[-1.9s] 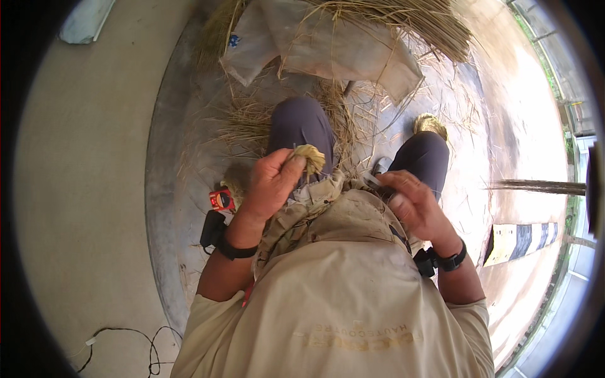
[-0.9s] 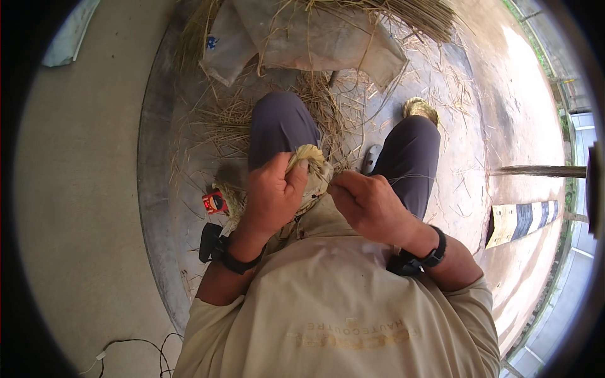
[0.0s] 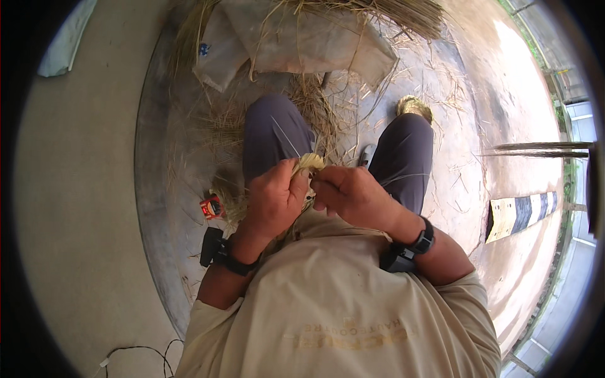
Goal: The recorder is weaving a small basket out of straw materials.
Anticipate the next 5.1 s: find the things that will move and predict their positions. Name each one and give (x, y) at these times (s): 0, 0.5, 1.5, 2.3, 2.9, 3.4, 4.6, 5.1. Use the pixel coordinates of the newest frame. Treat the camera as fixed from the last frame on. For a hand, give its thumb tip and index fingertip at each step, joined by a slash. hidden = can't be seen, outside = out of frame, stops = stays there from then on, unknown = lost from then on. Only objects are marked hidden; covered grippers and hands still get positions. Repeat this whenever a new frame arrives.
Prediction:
small coiled straw basket base: (310, 163) (333, 188) (177, 146) (286, 170) (317, 194) (315, 201) (333, 160) (331, 166)
long metal needle with thread: (286, 138) (317, 155) (511, 142) hidden hidden (308, 184) hidden hidden
left hand: (303, 170)/(300, 163) (329, 195)/(316, 193) (172, 151)/(169, 144) (277, 175)/(277, 158) (312, 197)/(309, 185) (318, 201)/(306, 196) (336, 165)/(331, 169) (330, 178)/(327, 166)
right hand: (321, 197)/(319, 195) (318, 144)/(322, 148) (518, 134)/(516, 133) (451, 141)/(443, 121) (378, 134)/(356, 156) (314, 206)/(332, 199) (337, 150)/(345, 158) (321, 190)/(298, 171)

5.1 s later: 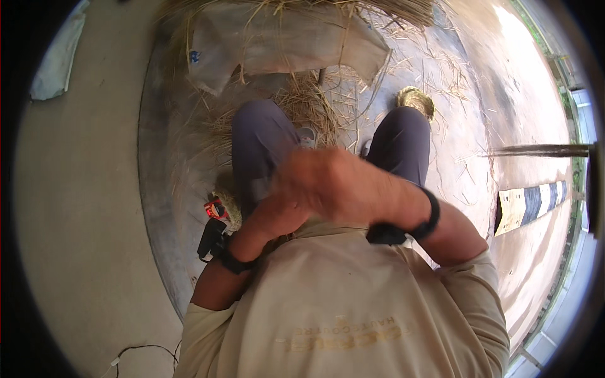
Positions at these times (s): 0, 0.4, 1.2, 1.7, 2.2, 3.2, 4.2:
small coiled straw basket base: (318, 170) (316, 175) (332, 191) (322, 183) (295, 164) (302, 164) (313, 162)
long metal needle with thread: hidden hidden hidden hidden (386, 150) (317, 184) (318, 177)
left hand: (318, 182)/(315, 169) (308, 180)/(312, 177) (324, 190)/(323, 189) (306, 183)/(316, 184) (286, 166)/(287, 160) (294, 167)/(292, 160) (301, 171)/(296, 160)
right hand: (303, 196)/(278, 179) (325, 212)/(310, 215) (308, 120)/(296, 138) (322, 236)/(302, 230) (401, 172)/(392, 160) (332, 203)/(327, 198) (326, 198)/(330, 199)

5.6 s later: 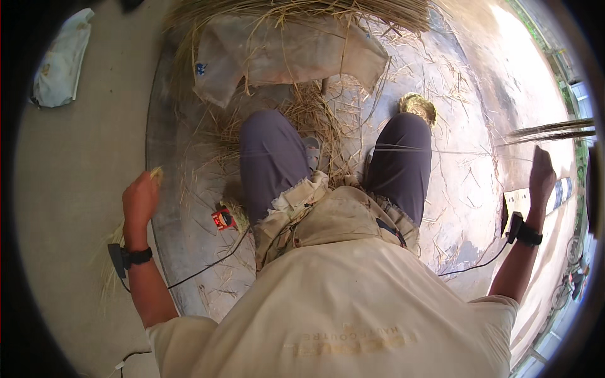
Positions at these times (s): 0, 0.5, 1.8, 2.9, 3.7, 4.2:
small coiled straw basket base: (156, 175) (288, 221) (325, 232) (341, 227) (321, 188) (324, 186)
long metal needle with thread: hidden hidden (331, 209) hidden (337, 198) (335, 201)
left hand: (153, 180)/(148, 182) (276, 222)/(272, 217) (320, 236)/(319, 227) (340, 232)/(337, 233) (316, 190)/(311, 188) (320, 190)/(313, 188)
right hand: (537, 151)/(537, 151) (425, 153)/(411, 138) (340, 231)/(348, 226) (354, 273)/(340, 275) (353, 214)/(347, 211) (349, 217)/(346, 214)

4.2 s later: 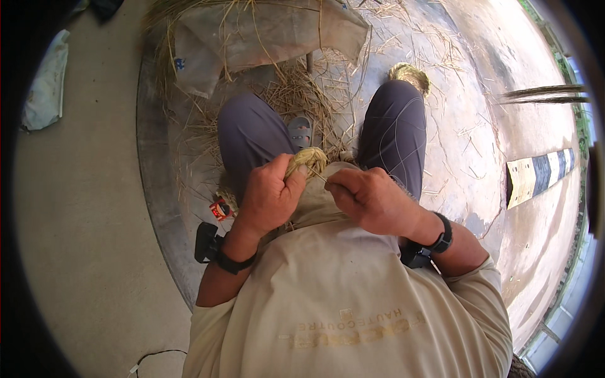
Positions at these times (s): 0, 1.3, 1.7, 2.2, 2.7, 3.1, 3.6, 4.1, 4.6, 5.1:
small coiled straw basket base: (308, 163) (326, 172) (310, 169) (153, 175) (295, 214) (303, 217) (315, 209) (320, 208) (334, 209) (330, 202)
long metal needle with thread: (321, 178) (299, 109) hidden hidden hidden (346, 189) (305, 179) (322, 190) hidden hidden
left hand: (304, 167)/(298, 166) (319, 186)/(317, 177) (298, 184)/(296, 173) (152, 181)/(148, 182) (286, 217)/(277, 212) (295, 220)/(285, 217) (310, 213)/(296, 204) (312, 214)/(305, 204) (324, 206)/(319, 205) (323, 207)/(325, 209)
right hand: (337, 194)/(334, 190) (308, 135)/(317, 137) (353, 94)/(331, 100) (534, 124)/(531, 119) (349, 171)/(331, 149) (349, 203)/(345, 207) (316, 195)/(332, 196) (334, 212)/(345, 205) (346, 140)/(332, 145) (333, 249)/(319, 251)

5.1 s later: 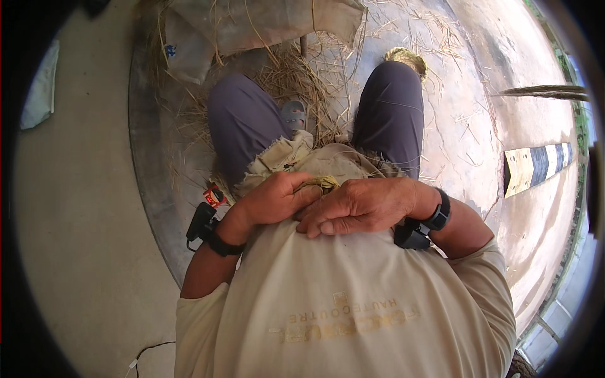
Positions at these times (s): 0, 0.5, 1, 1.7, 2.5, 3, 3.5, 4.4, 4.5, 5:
small coiled straw basket base: (323, 184) (291, 148) (295, 144) (296, 142) (327, 156) (284, 152) (157, 168) (300, 198) (303, 200) (318, 199)
long metal needle with thread: hidden hidden (319, 165) (304, 155) (297, 81) (355, 68) (324, 119) (289, 177) (292, 178) (342, 147)
left hand: (316, 189)/(319, 191) (277, 150)/(278, 154) (289, 147)/(282, 149) (290, 149)/(278, 152) (314, 172)/(304, 168) (272, 162)/(261, 160) (156, 175)/(150, 178) (304, 202)/(306, 192) (306, 200)/(306, 192) (312, 198)/(297, 198)
right hand: (326, 233)/(312, 235) (435, 120)/(417, 120) (340, 182)/(329, 179) (314, 166)/(315, 176) (299, 108)/(304, 111) (386, 88)/(356, 101) (542, 115)/(541, 121) (311, 198)/(316, 188) (312, 200)/(317, 188) (350, 168)/(348, 177)

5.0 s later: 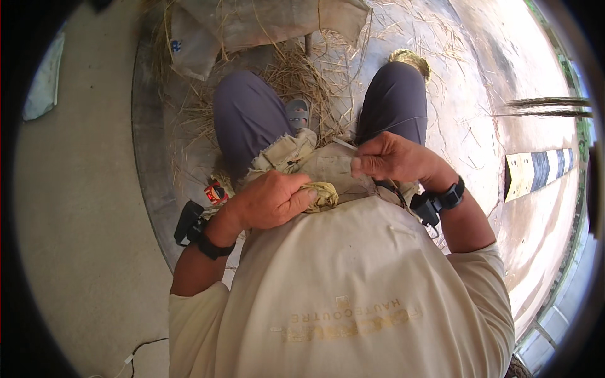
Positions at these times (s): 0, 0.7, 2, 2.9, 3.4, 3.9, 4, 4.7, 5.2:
small coiled straw basket base: (321, 196) (323, 197) (346, 197) (304, 160) (305, 147) (308, 139) (315, 141) (328, 159) (336, 168)
long metal needle with thread: (346, 145) (370, 122) (389, 109) (415, 105) (325, 167) (319, 159) (318, 155) (323, 119) (309, 110)
left hand: (315, 195)/(300, 195) (315, 197)/(300, 195) (335, 195)/(329, 189) (296, 159)/(297, 161) (295, 147)/(293, 149) (304, 148)/(292, 153) (308, 152)/(296, 156) (316, 171)/(310, 163) (324, 179)/(313, 175)
right hand: (353, 166)/(352, 175) (351, 145)/(344, 173) (379, 138)/(367, 152) (426, 129)/(407, 129) (343, 182)/(332, 180) (334, 178)/(327, 177) (328, 170)/(327, 170) (335, 137)/(341, 135) (330, 116)/(318, 119)

